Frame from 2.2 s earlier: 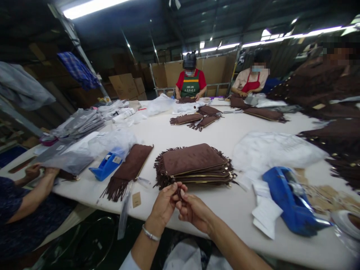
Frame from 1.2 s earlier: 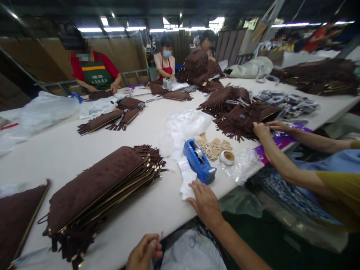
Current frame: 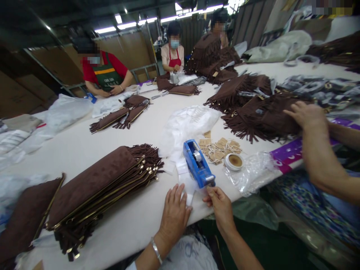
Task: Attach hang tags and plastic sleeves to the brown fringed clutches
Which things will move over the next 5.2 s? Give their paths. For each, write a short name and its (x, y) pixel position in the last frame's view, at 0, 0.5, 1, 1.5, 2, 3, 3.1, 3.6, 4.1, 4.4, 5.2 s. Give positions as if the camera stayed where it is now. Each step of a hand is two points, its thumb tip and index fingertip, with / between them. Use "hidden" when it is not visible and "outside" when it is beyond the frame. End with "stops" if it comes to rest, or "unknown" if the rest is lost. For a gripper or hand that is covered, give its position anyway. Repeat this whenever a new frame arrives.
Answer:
small clear plastic sleeve: (195, 197) (210, 196) (191, 197) (100, 261) outside outside outside outside outside outside outside
left hand: (188, 207)/(189, 196) (190, 198)/(192, 190) (186, 205)/(181, 188) (92, 250)/(108, 242) outside/(77, 260) outside outside outside outside/(56, 267) outside/(56, 265) outside/(58, 265)
right hand: (208, 187)/(208, 193) (222, 194)/(222, 199) (204, 197)/(205, 197) (119, 265)/(108, 265) outside outside (46, 252)/(62, 245) (24, 255)/(47, 253) (21, 254)/(46, 250) (15, 256)/(42, 251) (31, 247)/(51, 244)

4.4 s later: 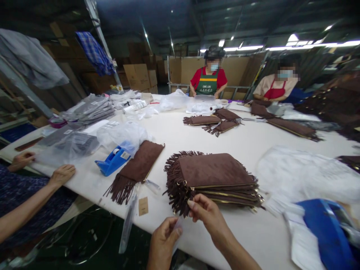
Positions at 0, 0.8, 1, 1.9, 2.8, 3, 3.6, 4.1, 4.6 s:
small clear plastic sleeve: (177, 229) (182, 232) (182, 233) (182, 233) (191, 222) (192, 220) (192, 207) (193, 204) (194, 195)
left hand: (183, 228)/(182, 222) (186, 230)/(185, 224) (185, 230)/(185, 224) (186, 225)/(185, 221) (189, 207)/(192, 205) (189, 206)/(191, 203) (188, 201)/(191, 197) (190, 195)/(190, 194) (194, 193)/(194, 196)
right hand: (191, 200)/(194, 208) (190, 200)/(194, 206) (190, 199)/(194, 205) (191, 202)/(195, 209) (197, 213)/(198, 215) (197, 211)/(196, 215) (200, 199)/(197, 207) (199, 195)/(197, 200) (199, 199)/(197, 199)

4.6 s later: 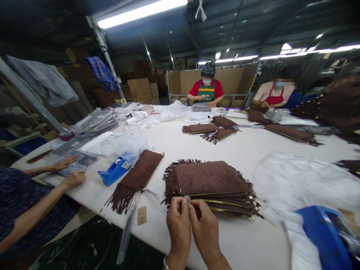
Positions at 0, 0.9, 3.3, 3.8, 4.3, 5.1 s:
small clear plastic sleeve: (187, 202) (185, 215) hidden hidden (184, 216) (186, 210)
piece of clear tape: hidden hidden hidden outside (270, 254) (185, 201)
right hand: (191, 206)/(190, 207) (195, 203)/(191, 203) outside outside (263, 253)/(256, 252) (191, 200)/(187, 202)

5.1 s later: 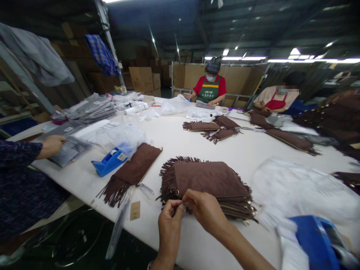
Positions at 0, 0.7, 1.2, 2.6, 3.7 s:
small clear plastic sleeve: (183, 211) (184, 215) (186, 218) (191, 228) (194, 228)
left hand: (183, 205)/(183, 204) (182, 202)/(183, 205) (183, 201)/(182, 207) (188, 208)/(183, 207) (191, 212)/(192, 211)
right hand: (190, 202)/(186, 204) (192, 205)/(187, 200) (195, 204)/(191, 198) (196, 218)/(189, 209) (195, 216)/(195, 218)

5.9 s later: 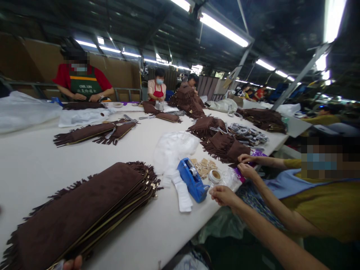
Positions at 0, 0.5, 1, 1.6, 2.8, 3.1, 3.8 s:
piece of clear tape: (209, 190) (162, 217) outside outside outside outside hidden

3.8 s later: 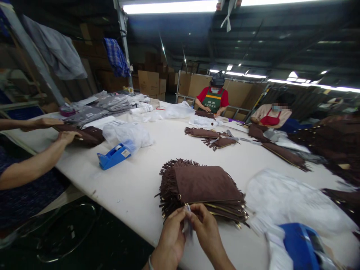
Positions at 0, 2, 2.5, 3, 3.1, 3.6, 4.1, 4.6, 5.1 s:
small clear plastic sleeve: (188, 222) (209, 210) (215, 207) (204, 218) (196, 227) (193, 220) (204, 195) (196, 208) (198, 207)
left hand: (188, 211)/(188, 208) (190, 200)/(191, 196) (197, 182)/(196, 179) (178, 176)/(183, 177) (187, 185)/(184, 180) (190, 184)/(186, 174) (175, 194)/(171, 190) (181, 202)/(179, 201) (179, 205)/(182, 202)
right hand: (189, 211)/(188, 212) (206, 194)/(202, 191) (212, 190)/(208, 188) (204, 203)/(200, 202) (200, 211)/(197, 212) (217, 195)/(215, 201) (217, 183)/(219, 187) (215, 189)/(216, 193) (217, 191)/(219, 194)

